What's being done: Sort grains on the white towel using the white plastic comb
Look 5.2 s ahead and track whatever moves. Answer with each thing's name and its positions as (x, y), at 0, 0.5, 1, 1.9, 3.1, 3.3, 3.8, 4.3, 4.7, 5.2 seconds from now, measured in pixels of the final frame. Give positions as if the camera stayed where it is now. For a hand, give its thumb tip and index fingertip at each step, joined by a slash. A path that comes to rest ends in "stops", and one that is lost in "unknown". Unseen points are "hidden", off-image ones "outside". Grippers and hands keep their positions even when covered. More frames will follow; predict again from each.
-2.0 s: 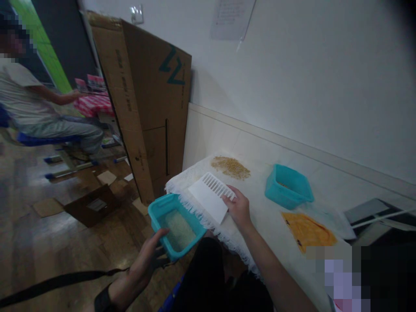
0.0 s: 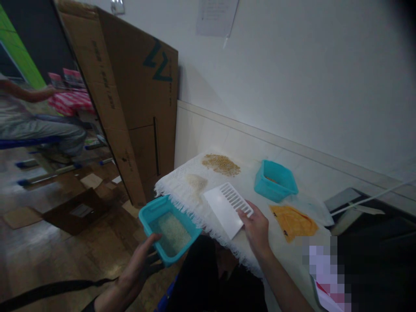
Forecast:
white plastic comb: (228, 208) (216, 217) (219, 209) (216, 202) (206, 194) (199, 204) (226, 184) (220, 198) (225, 204) (228, 212)
right hand: (238, 208)/(242, 201) (226, 216)/(230, 207) (229, 208)/(234, 201) (225, 203)/(230, 195) (215, 194)/(219, 186) (212, 201)/(214, 191) (235, 184)/(239, 178) (230, 197)/(233, 190) (236, 204)/(240, 197) (238, 213)/(242, 204)

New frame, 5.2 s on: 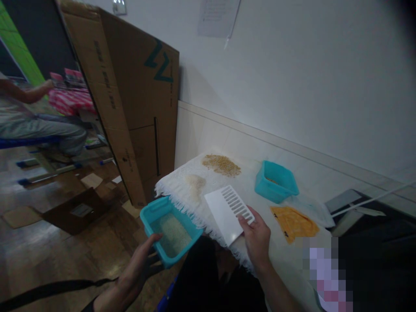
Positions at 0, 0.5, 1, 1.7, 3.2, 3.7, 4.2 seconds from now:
white plastic comb: (229, 213) (220, 217) (214, 217) (226, 208) (217, 209) (215, 209) (208, 216)
right hand: (239, 214)/(243, 205) (231, 216)/(235, 209) (228, 216)/(231, 207) (236, 208)/(241, 200) (228, 207)/(232, 200) (226, 207)/(231, 199) (221, 211)/(225, 203)

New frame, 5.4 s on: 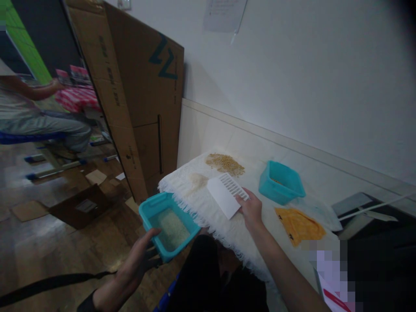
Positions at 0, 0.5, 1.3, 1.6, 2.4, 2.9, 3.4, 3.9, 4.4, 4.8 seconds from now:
white plastic comb: (227, 194) (214, 202) (201, 194) (199, 193) (192, 211) (208, 191) (200, 193) (195, 196) (203, 197) (184, 208)
right hand: (236, 194)/(241, 188) (225, 203)/(228, 194) (216, 201)/(211, 190) (215, 204)/(205, 191) (214, 219)/(198, 206) (222, 197)/(217, 188) (216, 200)/(209, 191) (215, 203)/(204, 194) (219, 207)/(211, 196) (212, 229)/(194, 215)

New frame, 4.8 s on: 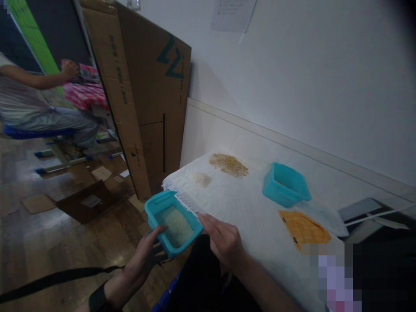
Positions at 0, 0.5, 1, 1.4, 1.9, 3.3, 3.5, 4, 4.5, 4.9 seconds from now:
white plastic comb: (189, 206) (182, 203) (220, 181) (212, 194) (209, 202) (210, 209) (206, 213) (206, 207) (201, 204) (195, 208)
right hand: (216, 228)/(198, 214) (209, 220)/(192, 210) (231, 190)/(227, 184) (227, 206)/(222, 197) (227, 217)/(220, 204) (222, 228)/(218, 214) (219, 228)/(216, 215) (217, 225)/(214, 213) (217, 219)/(208, 208) (213, 221)/(202, 211)

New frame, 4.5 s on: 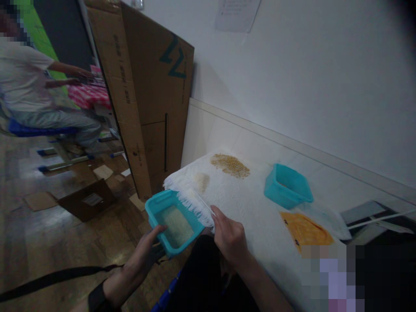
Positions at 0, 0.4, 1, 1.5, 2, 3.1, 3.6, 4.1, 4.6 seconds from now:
white plastic comb: (203, 205) (197, 208) (209, 202) (207, 205) (200, 199) (205, 189) (201, 191) (185, 212) (208, 189)
right hand: (219, 220)/(210, 208) (215, 221)/(204, 211) (225, 218)/(218, 206) (220, 223)/(213, 211) (215, 212)/(209, 203) (219, 201)/(213, 195) (216, 203)/(208, 196) (210, 227)/(196, 218) (223, 200)/(217, 195)

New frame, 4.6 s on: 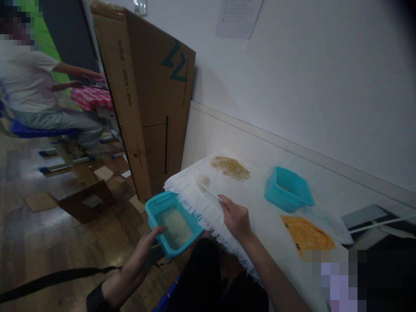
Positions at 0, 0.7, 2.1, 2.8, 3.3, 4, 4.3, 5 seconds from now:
white plastic comb: (209, 192) (199, 192) (219, 217) (215, 212) (213, 203) (230, 190) (221, 194) (216, 197)
right hand: (223, 203)/(217, 197) (215, 201)/(206, 195) (229, 217)/(233, 208) (225, 210)/(231, 201) (222, 203)/(227, 195) (237, 191)/(243, 183) (233, 202)/(231, 194) (227, 208)/(221, 198)

